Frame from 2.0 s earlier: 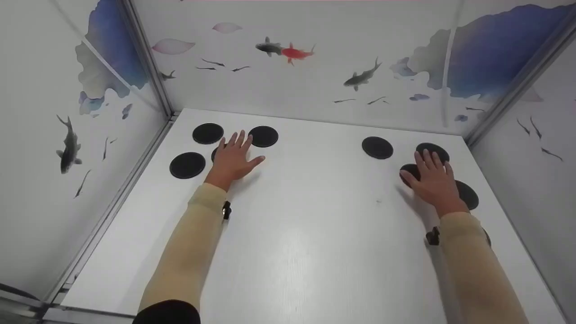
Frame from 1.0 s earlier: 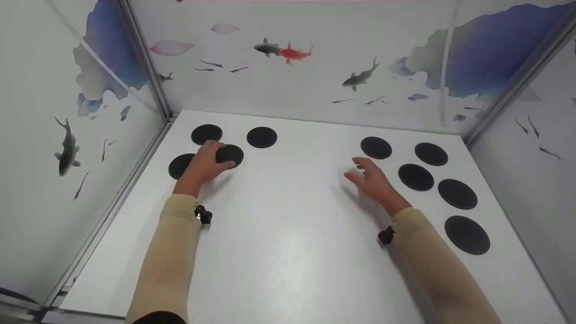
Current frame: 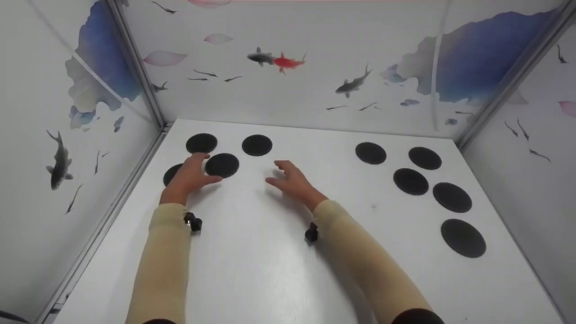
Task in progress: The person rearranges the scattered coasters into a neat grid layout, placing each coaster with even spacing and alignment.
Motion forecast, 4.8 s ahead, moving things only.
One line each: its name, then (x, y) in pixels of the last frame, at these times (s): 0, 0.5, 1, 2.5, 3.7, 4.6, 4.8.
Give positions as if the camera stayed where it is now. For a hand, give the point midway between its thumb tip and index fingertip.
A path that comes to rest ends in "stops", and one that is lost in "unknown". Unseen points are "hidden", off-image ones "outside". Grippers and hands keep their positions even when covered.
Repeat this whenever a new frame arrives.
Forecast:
round black coaster: (221, 166) (221, 166) (221, 166) (222, 165) (224, 163) (245, 161) (251, 161)
left hand: (221, 168) (221, 168) (220, 169) (222, 170) (223, 167) (244, 164) (250, 165)
right hand: (275, 171) (256, 169) (242, 169) (234, 169) (236, 167) (260, 164) (265, 164)

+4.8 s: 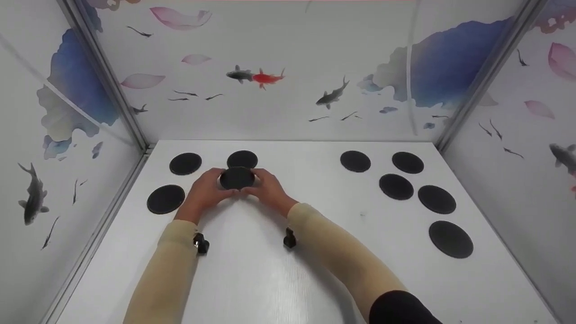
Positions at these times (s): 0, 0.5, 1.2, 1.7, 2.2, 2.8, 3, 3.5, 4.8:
round black coaster: (237, 178) (252, 174) (270, 176) (274, 177) (278, 178) (280, 182) (280, 185) (281, 189) (280, 190)
left hand: (236, 182) (251, 178) (269, 180) (274, 181) (277, 182) (279, 187) (280, 190) (280, 196) (281, 195)
right hand: (251, 180) (266, 177) (283, 180) (288, 181) (292, 181) (292, 186) (293, 188) (292, 194) (301, 189)

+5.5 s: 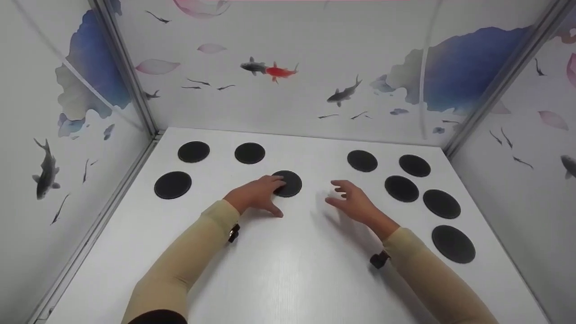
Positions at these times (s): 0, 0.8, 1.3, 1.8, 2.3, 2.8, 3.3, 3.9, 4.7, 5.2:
round black coaster: (401, 188) (401, 188) (401, 188) (401, 188) (401, 187) (400, 187) (401, 187) (401, 186) (396, 185) (379, 183)
right hand: (333, 190) (397, 190) (405, 186) (401, 185) (400, 185) (399, 187) (400, 189) (400, 188) (396, 187) (379, 184)

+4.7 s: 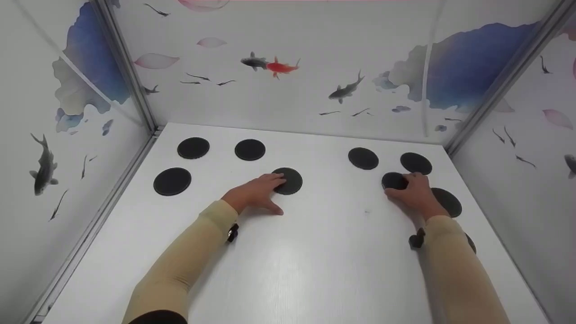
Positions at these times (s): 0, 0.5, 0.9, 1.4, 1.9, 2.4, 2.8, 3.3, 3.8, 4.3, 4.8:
round black coaster: (397, 184) (380, 181) (368, 180) (356, 179) (344, 179) (332, 179) (326, 180) (321, 180) stops
right hand: (397, 185) (380, 182) (370, 180) (357, 180) (345, 180) (334, 180) (328, 181) (322, 182) stops

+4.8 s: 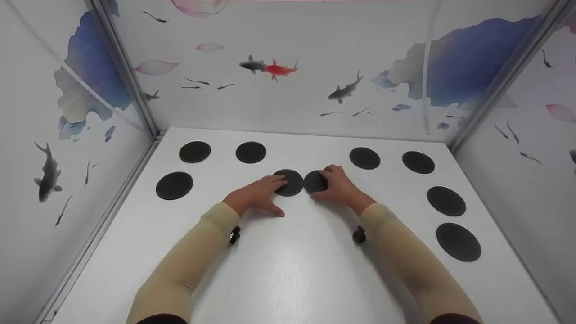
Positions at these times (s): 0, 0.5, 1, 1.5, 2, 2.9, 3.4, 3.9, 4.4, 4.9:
right hand: (320, 185) (319, 186) (319, 186) (320, 186) (320, 184) (357, 160) (367, 157) stops

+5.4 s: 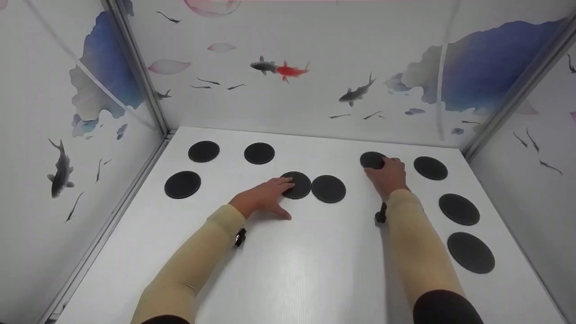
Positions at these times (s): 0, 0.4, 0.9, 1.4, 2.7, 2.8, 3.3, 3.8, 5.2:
round black coaster: (374, 162) (375, 162) (374, 162) (374, 163) (364, 166) (364, 167) (364, 174) (366, 180) (364, 188)
right hand: (377, 164) (374, 162) (375, 164) (375, 165) (366, 170) (366, 171) (365, 179) (368, 184) (365, 192)

